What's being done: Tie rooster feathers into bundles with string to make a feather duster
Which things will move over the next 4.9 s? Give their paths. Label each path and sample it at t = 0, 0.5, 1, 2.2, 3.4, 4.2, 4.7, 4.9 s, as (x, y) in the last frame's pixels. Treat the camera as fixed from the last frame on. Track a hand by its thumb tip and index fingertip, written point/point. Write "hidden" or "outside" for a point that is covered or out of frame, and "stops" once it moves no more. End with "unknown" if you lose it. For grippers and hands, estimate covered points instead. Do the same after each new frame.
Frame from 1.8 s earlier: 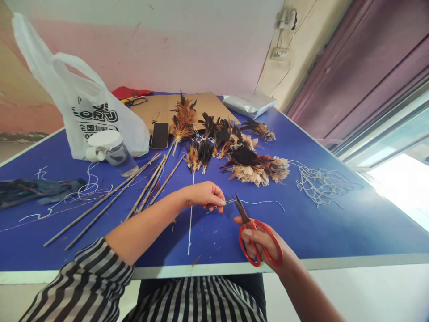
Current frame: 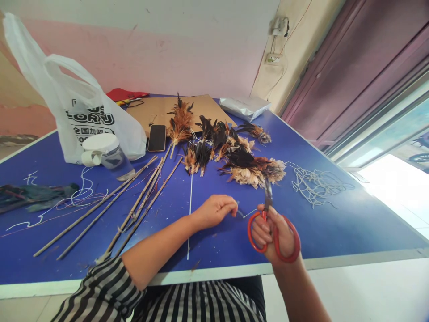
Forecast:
red-handled scissors: (269, 219) (240, 248) (225, 232) (234, 227) (289, 217) stops
length of white string: (241, 214) (219, 190) (219, 196) (223, 197) (219, 190) (216, 191) (223, 196) (224, 197)
short white string offcut: hidden (229, 206) (229, 206) (229, 206) (229, 206) (221, 205) (283, 186) (306, 206)
left hand: (235, 205)/(235, 219) (218, 178)/(220, 186) (212, 177)/(213, 182) (222, 188)/(221, 195) (219, 182)/(216, 193) (214, 180)/(213, 188) (223, 188)/(222, 197) (226, 194)/(227, 202)
right hand: (268, 209)/(259, 209) (239, 240)/(228, 241) (223, 223)/(212, 222) (229, 218)/(223, 218) (277, 213)/(277, 207) (229, 205)/(227, 202) (285, 196)/(281, 192) (236, 206)/(230, 195)

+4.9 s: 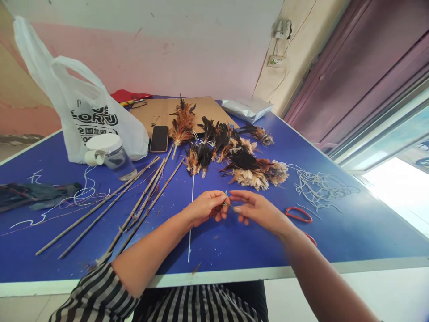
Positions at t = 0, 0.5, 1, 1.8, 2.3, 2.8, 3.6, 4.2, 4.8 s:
length of white string: (227, 199) (233, 202) (236, 203) stops
length of white string: hidden hidden hidden (311, 185) (336, 178) (353, 157) (229, 190) (228, 191) (211, 190)
left hand: (229, 196)/(229, 204) (213, 186)/(212, 187) (218, 192)/(220, 193) (222, 198)/(224, 200) (223, 199)/(225, 201) (223, 197)/(225, 198) (218, 190)/(223, 184) (213, 190)/(213, 194) (201, 175)/(204, 173)
right hand: (238, 208)/(232, 196) (246, 206)/(243, 208) (297, 192)/(296, 193) (311, 193)/(310, 187) (362, 160)/(358, 164) (357, 133)/(358, 137) (234, 189)/(235, 192) (242, 195)/(240, 197) (218, 197)/(214, 199)

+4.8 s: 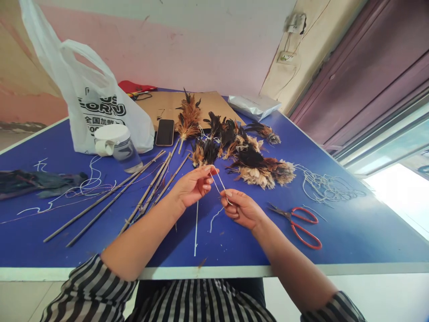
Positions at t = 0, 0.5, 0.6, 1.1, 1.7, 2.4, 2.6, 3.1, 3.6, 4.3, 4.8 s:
length of white string: (220, 186) (221, 186) (222, 187) (225, 184) (235, 182) (234, 183) (233, 183) (229, 182) (228, 182) (229, 189) (228, 197)
left hand: (211, 170)/(213, 168) (208, 170)/(209, 170) (208, 171)/(208, 170) (207, 172)/(207, 172) (225, 192)/(225, 191) (225, 189)/(222, 190) (224, 186)/(219, 187) (216, 180)/(212, 179) (214, 177)/(210, 178) (213, 184)/(211, 185) (210, 181)/(210, 178)
right hand: (227, 193)/(223, 195) (230, 197)/(228, 200) (231, 198)/(229, 201) (237, 194)/(236, 199) (256, 181)/(253, 181) (255, 184)/(251, 185) (255, 184)/(253, 185) (247, 189)/(247, 192) (244, 189)/(243, 192) (249, 194)/(246, 197) (244, 196)/(242, 200)

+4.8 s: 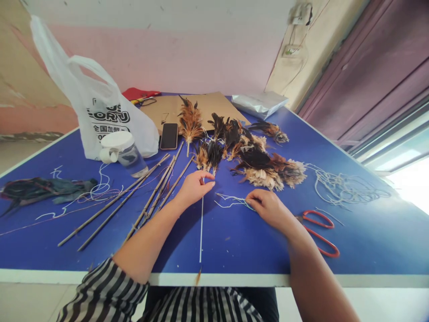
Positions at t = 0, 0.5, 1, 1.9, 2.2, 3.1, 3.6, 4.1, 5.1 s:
red-handled scissors: (309, 224) (309, 224) (309, 224) (332, 245) (258, 243) (250, 222) (242, 215) (255, 230) (245, 216)
length of white string: (233, 200) (236, 202) (234, 196) (230, 186) (232, 190) (236, 196) (232, 192) (207, 169) (229, 189)
left hand: (214, 184)/(214, 181) (237, 203)/(241, 212) (235, 199)/(235, 207) (229, 191)/(233, 195) (230, 194)/(235, 198) (234, 200)/(237, 206) (229, 196)/(232, 204) (199, 166)/(198, 170) (224, 186)/(221, 196)
right hand: (250, 200)/(248, 204) (242, 199)/(240, 204) (286, 203)/(281, 199) (314, 241)/(305, 221) (255, 249)/(239, 228) (243, 214)/(235, 213) (241, 206)/(233, 206) (255, 220)/(246, 220) (245, 205)/(238, 204)

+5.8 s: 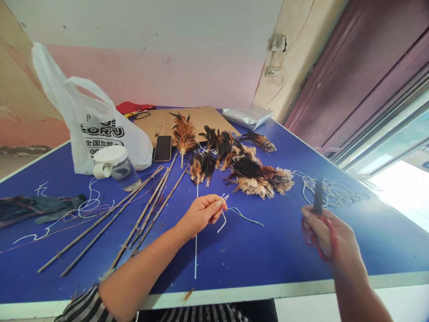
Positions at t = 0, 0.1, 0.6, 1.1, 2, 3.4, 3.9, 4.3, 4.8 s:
red-handled scissors: (319, 219) (307, 223) (310, 230) (304, 228) (313, 225) stops
length of white string: (245, 217) (245, 217) (245, 217) (245, 217) (259, 217) (270, 217) stops
length of white string: (223, 207) (227, 204) (250, 217) (242, 214) (257, 215) (263, 214) stops
left hand: (223, 202)/(226, 211) (227, 204)/(229, 212) (255, 224)/(257, 217) (234, 216)/(236, 206) (237, 215)/(241, 214) (247, 185)/(245, 192) (255, 182)/(250, 185) (248, 183)/(248, 185) (255, 182)/(250, 184)
right hand: (303, 210)/(301, 210) (300, 223)/(304, 216) (305, 229)/(303, 221) (302, 228)/(298, 220) (283, 221)/(283, 228) (259, 181)/(260, 190) (258, 179)/(256, 190) (259, 179)/(254, 186) (257, 177)/(251, 184)

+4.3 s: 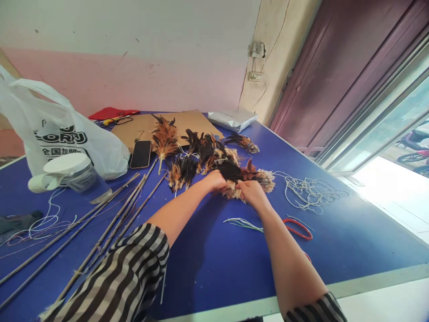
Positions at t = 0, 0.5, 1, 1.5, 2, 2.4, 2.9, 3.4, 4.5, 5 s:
small bunch of brown rooster feathers: (229, 185) (227, 184) (225, 184) (220, 181) (220, 179) (221, 181) (219, 178) hidden (214, 174) (210, 174)
left hand: (227, 186)/(227, 189) (234, 186)/(230, 187) (227, 188)/(220, 189) (223, 188)/(216, 188) unknown
right hand: (239, 181)/(235, 189) (237, 180)/(231, 188) (233, 185)/(228, 187) (234, 193)/(227, 190) (231, 192)/(225, 188) (231, 191)/(225, 186) (230, 192)/(225, 187) (229, 195)/(222, 189) (227, 194)/(222, 190) (225, 193)/(219, 188)

